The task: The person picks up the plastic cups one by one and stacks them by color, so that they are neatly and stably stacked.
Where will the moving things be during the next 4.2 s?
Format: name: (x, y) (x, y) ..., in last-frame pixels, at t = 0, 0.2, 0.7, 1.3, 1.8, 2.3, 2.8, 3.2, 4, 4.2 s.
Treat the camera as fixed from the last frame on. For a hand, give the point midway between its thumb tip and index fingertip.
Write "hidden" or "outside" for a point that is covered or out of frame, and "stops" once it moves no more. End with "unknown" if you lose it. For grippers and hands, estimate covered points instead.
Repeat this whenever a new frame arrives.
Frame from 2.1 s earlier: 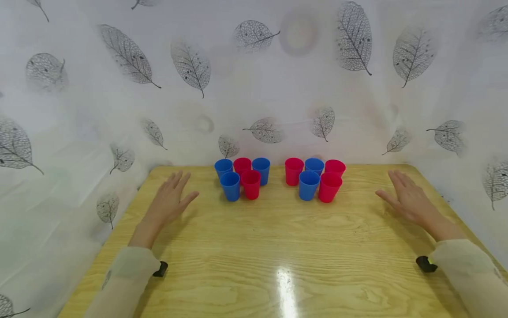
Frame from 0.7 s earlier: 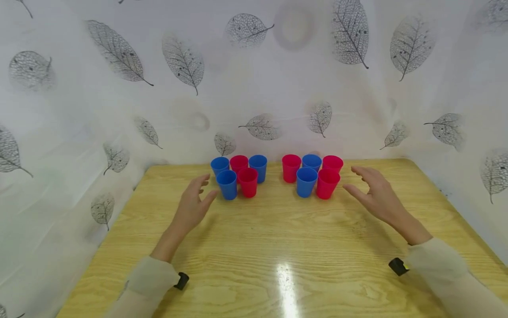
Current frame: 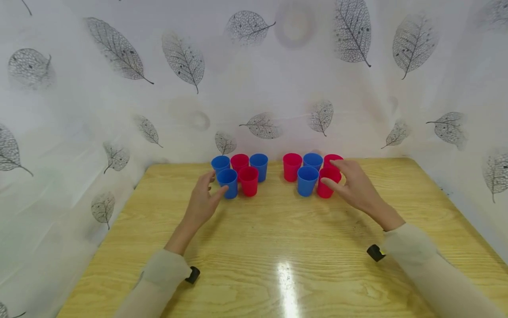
blue plastic cup: (307, 181) (307, 181) (307, 181) (307, 180) (307, 182) (306, 188) (310, 200) (318, 209) (333, 227) (337, 231)
blue plastic cup: (228, 184) (228, 184) (228, 184) (228, 183) (229, 183) (225, 188) (223, 197) (224, 199) (229, 207) (231, 208)
left hand: (222, 178) (223, 179) (226, 178) (226, 177) (226, 177) (223, 180) (222, 189) (222, 192) (228, 200) (230, 202)
right hand: (326, 172) (320, 173) (312, 176) (311, 177) (310, 179) (309, 186) (313, 195) (321, 203) (336, 224) (338, 227)

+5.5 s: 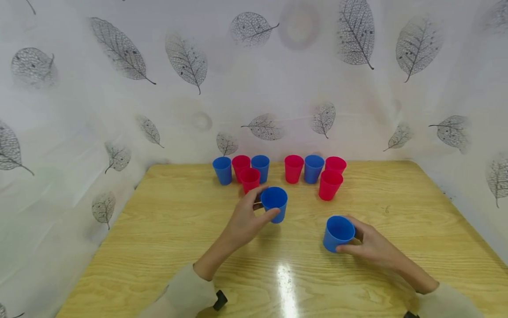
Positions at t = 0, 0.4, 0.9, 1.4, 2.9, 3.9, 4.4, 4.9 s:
blue plastic cup: (274, 204) (296, 199) (321, 198) (339, 207) (338, 227) stops
left hand: (273, 197) (296, 193) (321, 192) (340, 201) (322, 191) (299, 160) (308, 160) (314, 161)

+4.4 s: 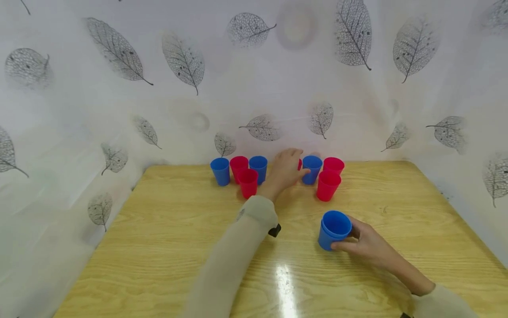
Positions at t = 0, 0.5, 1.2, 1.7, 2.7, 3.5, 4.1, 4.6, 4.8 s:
blue plastic cup: (336, 226) (335, 225) (336, 226) (336, 226) (336, 226) (336, 226) (336, 232) (335, 236) (334, 236)
blue plastic cup: (312, 170) (312, 170) (314, 168) (312, 152) (315, 174) (332, 192) (345, 208) (347, 217) (344, 217)
left hand: (306, 161) (312, 162) (314, 163) (313, 145) (320, 164) (335, 180) (347, 197) (348, 208) (346, 208)

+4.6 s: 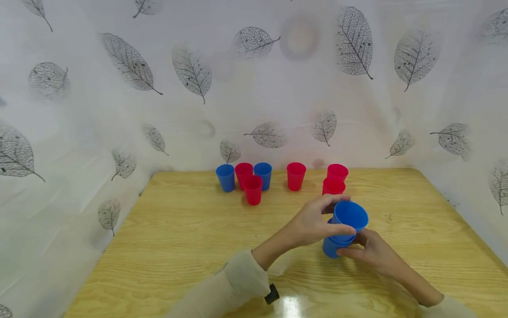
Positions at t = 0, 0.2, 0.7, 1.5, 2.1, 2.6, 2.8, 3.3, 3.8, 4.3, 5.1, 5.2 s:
blue plastic cup: (348, 219) (346, 220) (342, 227) stops
left hand: (352, 213) (349, 213) (343, 215) (300, 206) (253, 199) (224, 189) (218, 185) (214, 176) (220, 172) (224, 171) (216, 170) (216, 168)

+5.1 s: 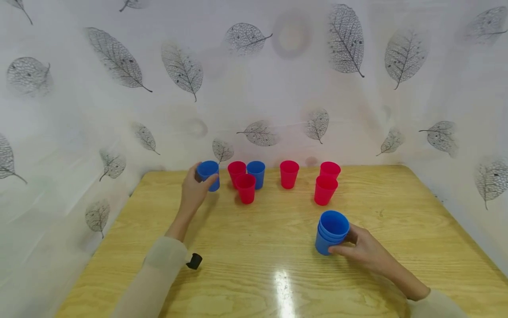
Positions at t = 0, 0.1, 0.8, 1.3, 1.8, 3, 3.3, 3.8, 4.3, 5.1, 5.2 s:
blue plastic cup: (333, 224) (333, 224) (334, 225) (333, 225) (333, 224) (333, 234) stops
blue plastic cup: (210, 175) (209, 174) (227, 180) (259, 193) (289, 199) (338, 211) (337, 214) (336, 215) (334, 220) stops
left hand: (208, 169) (209, 167) (227, 173) (260, 185) (290, 191) (342, 204) (341, 207) (339, 210) (337, 209) (280, 177) (272, 171)

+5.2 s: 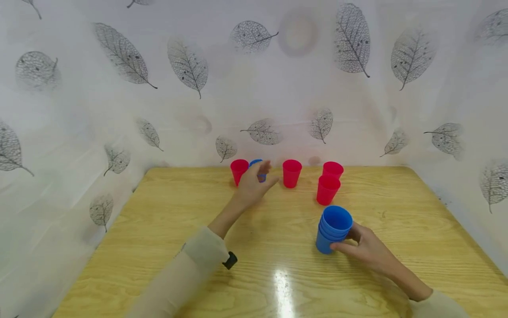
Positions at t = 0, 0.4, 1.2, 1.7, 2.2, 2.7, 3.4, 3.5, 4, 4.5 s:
blue plastic cup: (256, 164) (256, 164) (256, 164) (259, 172) (260, 171) (265, 162) (274, 175) (276, 178) (304, 189) (335, 191)
left hand: (275, 170) (257, 157) (258, 162) (260, 164) (260, 166) (267, 157) (273, 167) (276, 169) (301, 178) (332, 181)

